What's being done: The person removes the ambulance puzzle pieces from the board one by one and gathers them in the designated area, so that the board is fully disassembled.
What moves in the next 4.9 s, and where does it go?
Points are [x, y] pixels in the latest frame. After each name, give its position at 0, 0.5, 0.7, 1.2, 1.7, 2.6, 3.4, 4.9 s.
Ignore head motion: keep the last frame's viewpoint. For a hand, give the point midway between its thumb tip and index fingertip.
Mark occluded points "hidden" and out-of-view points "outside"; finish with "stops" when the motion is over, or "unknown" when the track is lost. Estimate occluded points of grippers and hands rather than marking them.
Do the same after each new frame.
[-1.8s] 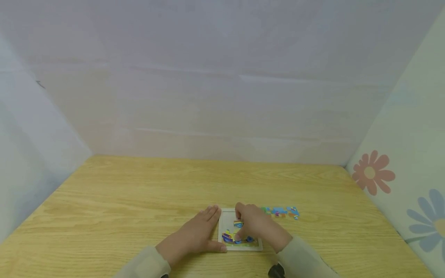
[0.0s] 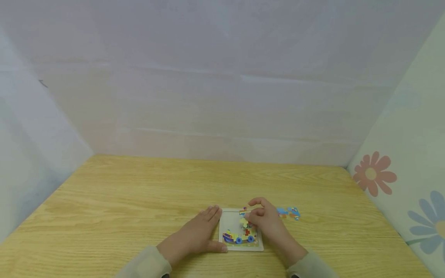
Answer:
puzzle piece with red siren and window: [245, 216] [250, 214] [254, 212] [265, 211] [274, 213] [284, 224] [283, 227] [284, 228]
right hand: [241, 210] [247, 210] [250, 209] [262, 208] [270, 210] [280, 219] [278, 223] [277, 215]

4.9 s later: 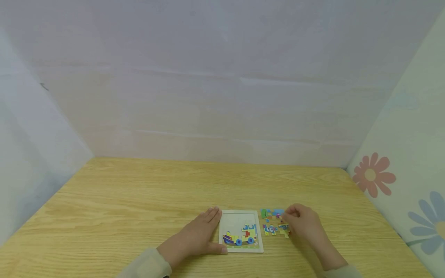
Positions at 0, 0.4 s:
right hand: [277, 216] [267, 212]

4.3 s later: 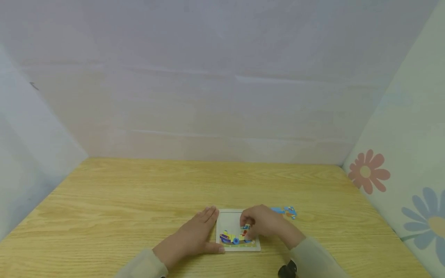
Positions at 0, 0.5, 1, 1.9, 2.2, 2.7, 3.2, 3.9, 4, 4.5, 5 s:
puzzle piece with rear windows and red cross: [247, 229] [247, 231] [249, 226] [262, 223] [267, 223] [277, 221] [289, 223] [293, 226] stops
right hand: [238, 233] [239, 232] [241, 228] [255, 221] [262, 219] [275, 218] [286, 217] [290, 219] [290, 220] [289, 222] [289, 216]

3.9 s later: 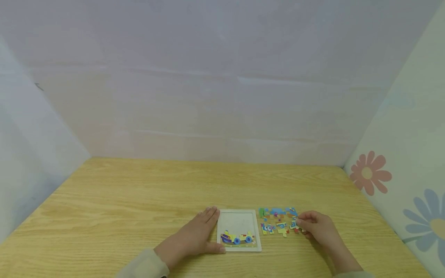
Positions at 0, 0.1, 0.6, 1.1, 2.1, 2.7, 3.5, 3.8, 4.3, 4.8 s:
right hand: [291, 220] [291, 221] [290, 222] [290, 217] [263, 211] [236, 225] [220, 240] stops

